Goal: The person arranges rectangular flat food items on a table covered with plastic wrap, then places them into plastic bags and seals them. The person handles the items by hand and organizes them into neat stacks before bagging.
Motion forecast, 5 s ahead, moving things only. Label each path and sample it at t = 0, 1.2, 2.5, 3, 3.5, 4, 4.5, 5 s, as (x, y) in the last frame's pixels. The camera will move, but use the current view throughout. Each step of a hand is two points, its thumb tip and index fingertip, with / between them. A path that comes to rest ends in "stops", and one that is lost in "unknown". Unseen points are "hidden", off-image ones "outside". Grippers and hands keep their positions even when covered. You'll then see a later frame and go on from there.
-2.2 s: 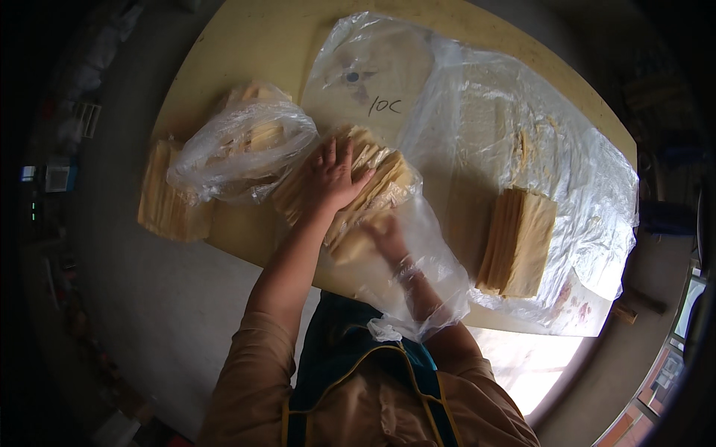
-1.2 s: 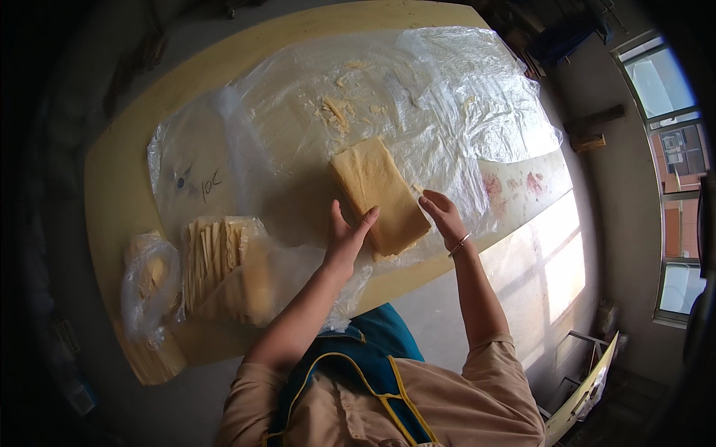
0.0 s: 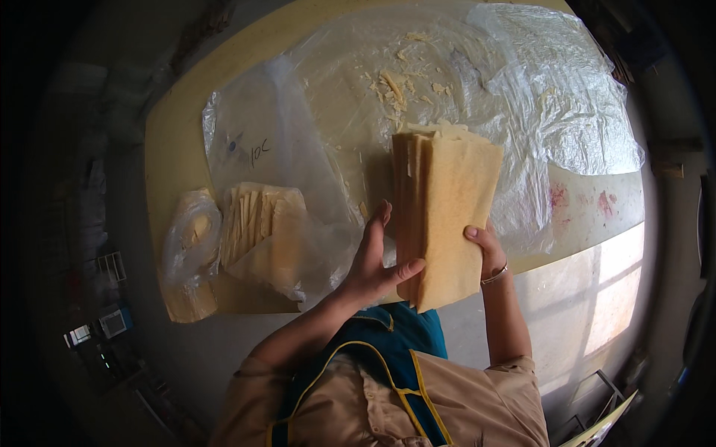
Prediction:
clear plastic bag of tofu sheets: (277, 240) (271, 274) (283, 253) (296, 238) (301, 239) (304, 242) (299, 234) (289, 237)
thick stack of tofu sheets: (445, 212) (389, 341) (323, 241) (318, 231) (321, 235) (317, 238) (310, 222) hidden
left hand: (420, 268)/(390, 205) (337, 313)/(335, 292) (316, 340)/(303, 332) (400, 345)/(396, 343) (397, 347)/(402, 345) (281, 299)/(298, 283) (332, 280)/(341, 274) (363, 321)/(316, 290)
right hand: (470, 233)/(454, 205) (387, 344)/(391, 314) (338, 250)/(324, 246) (333, 231)/(327, 235) (335, 225)/(337, 212) (331, 256)/(339, 230) (326, 267)/(326, 223) (445, 215)/(454, 212)

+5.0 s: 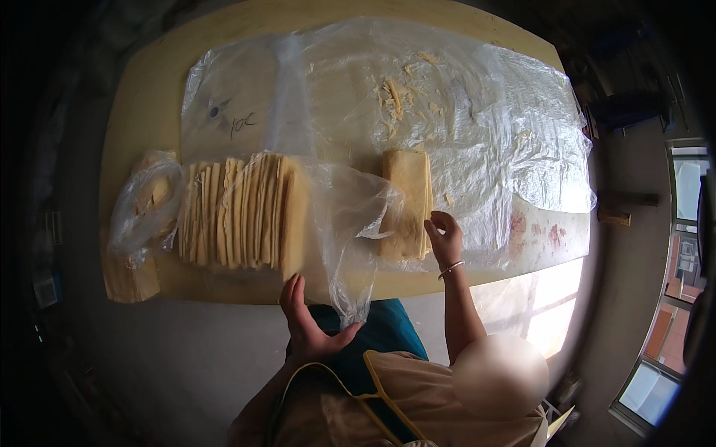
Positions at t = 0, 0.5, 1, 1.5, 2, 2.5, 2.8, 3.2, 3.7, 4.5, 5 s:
clear plastic bag of tofu sheets: (268, 218) (272, 218) (270, 224) (258, 228) (265, 225) (259, 222) (262, 223) (227, 253) (81, 358) (138, 306) (186, 318)
thin stack of tofu sheets: (406, 205) (396, 201) (426, 298) (351, 221) (323, 218) (308, 220) hidden hidden hidden hidden hidden
left hand: (343, 315)/(301, 278) (321, 272)/(299, 239) (337, 216)/(330, 220) (357, 311)/(311, 279) (379, 336)/(379, 331) (398, 334)/(394, 334) (318, 324)/(318, 334) (208, 366)/(210, 369) unknown
right hand: (421, 222)/(428, 221) (400, 202)/(415, 201) (439, 284)/(419, 266) (367, 218)/(349, 219) (339, 232)/(334, 223) (319, 221)/(320, 217) (374, 220)/(377, 195) (346, 124)/(337, 117) unknown

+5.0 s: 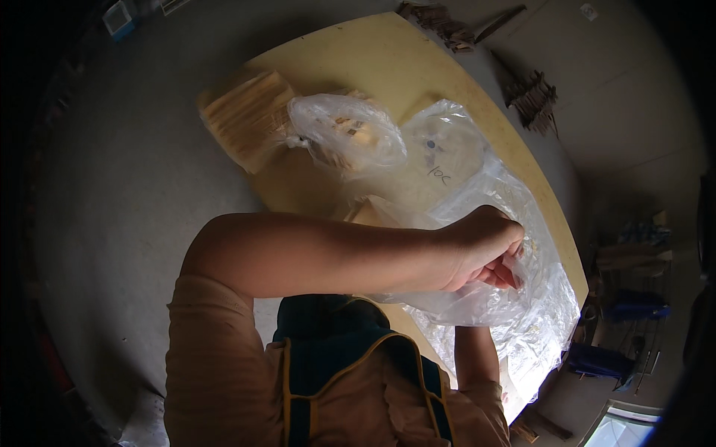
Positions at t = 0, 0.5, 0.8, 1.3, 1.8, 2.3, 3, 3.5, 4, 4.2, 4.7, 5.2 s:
clear plastic bag of tofu sheets: (408, 263) (391, 272) (397, 277) (403, 278) (410, 269) (416, 261) (438, 271) (370, 285) (388, 291) (392, 287) stops
left hand: (514, 249)/(514, 255) (382, 305)/(396, 270) (391, 259)/(396, 226) (386, 263)/(392, 248) (392, 286)/(412, 268) (397, 283)/(422, 247) (427, 297)/(432, 264) (425, 292)/(422, 263) (434, 304)/(433, 275) (435, 305)/(438, 277) (452, 330)/(469, 303) (370, 305)/(389, 254)
right hand: (429, 261)/(448, 235) (414, 345)/(414, 326) (425, 343)/(420, 341) (457, 347)/(438, 345) (454, 321)/(436, 323) (485, 269)/(465, 266) (469, 333)/(456, 272) (369, 253)/(363, 237) (414, 251)/(393, 234) (431, 270)/(403, 239) (432, 285)/(429, 262) (416, 286)/(411, 265)

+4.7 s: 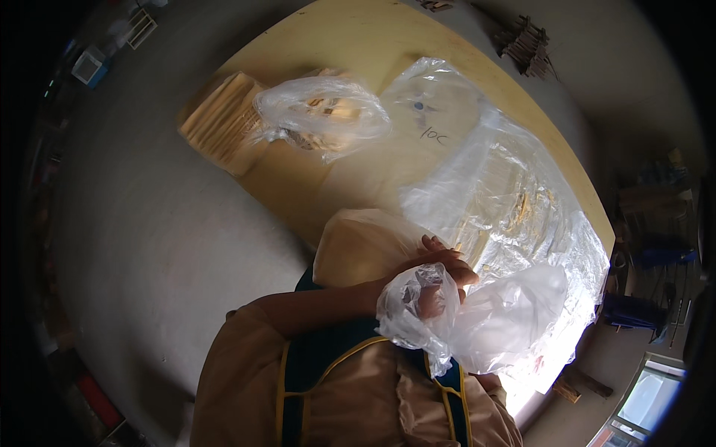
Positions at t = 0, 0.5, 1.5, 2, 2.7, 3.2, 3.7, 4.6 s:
clear plastic bag of tofu sheets: (386, 263) (392, 261) (391, 261) (375, 257) (407, 225) (414, 233) (438, 242) (457, 242)
left hand: (455, 307)/(471, 274) (370, 287)/(379, 231) (393, 269)/(398, 257) (413, 260)/(412, 221) (404, 236)/(446, 278) (413, 240)/(420, 251) (389, 224)/(396, 229) (407, 215)/(427, 220)
right hand: (429, 258)/(425, 232) (415, 260)/(409, 238) (413, 274)/(407, 252) (401, 272)/(395, 256) (465, 208)/(457, 195) (441, 317)/(436, 307) (566, 304)/(572, 296) (482, 316)/(487, 309)

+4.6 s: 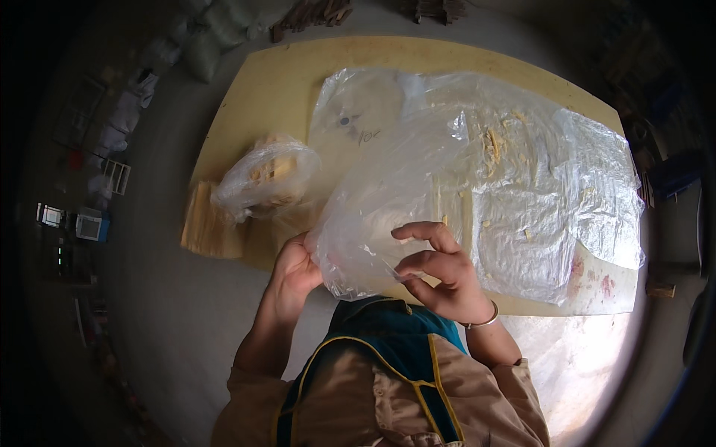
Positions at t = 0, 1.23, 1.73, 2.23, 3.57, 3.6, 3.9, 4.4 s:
clear plastic bag of tofu sheets: (358, 229) (348, 224) (352, 230) (379, 236) (338, 234) (340, 234) (338, 231) (325, 233)
left hand: (323, 228)/(341, 222) (324, 229)/(342, 223) (318, 244)/(335, 243) (311, 272)/(314, 268) (312, 247)/(320, 250) (315, 249)/(324, 250) (324, 259)/(329, 263) (331, 256)/(341, 251)
right hand: (404, 287)/(402, 278) (374, 259)/(380, 246) (390, 300)/(417, 227) (325, 262)/(319, 248) (327, 274)/(331, 258) (329, 275)/(333, 258) (348, 254)/(336, 246) (353, 274)/(338, 262)

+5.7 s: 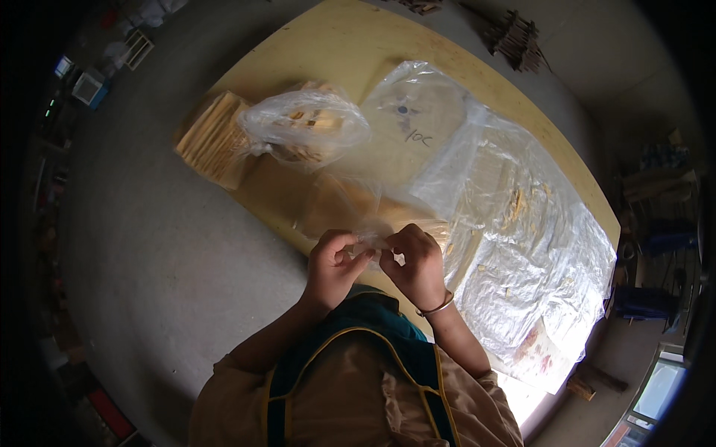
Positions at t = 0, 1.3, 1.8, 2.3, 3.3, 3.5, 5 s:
clear plastic bag of tofu sheets: (375, 218) (274, 18) (274, 66) stops
flat clear plastic bag marked 10C: (414, 143) (414, 143) (414, 143) (414, 143) (398, 172) (399, 167) (401, 168)
left hand: (370, 257)/(363, 235) outside (261, 98)/(264, 94) (267, 153)/(272, 149) (315, 222)/(311, 218) (315, 224)/(312, 221) (339, 199)/(337, 190)
right hand: (386, 253)/(385, 244) (432, 298)/(434, 295) (391, 297)/(392, 294) (396, 308)/(396, 306) (455, 277)/(463, 280) (413, 273)/(427, 263) (417, 271)/(418, 270)

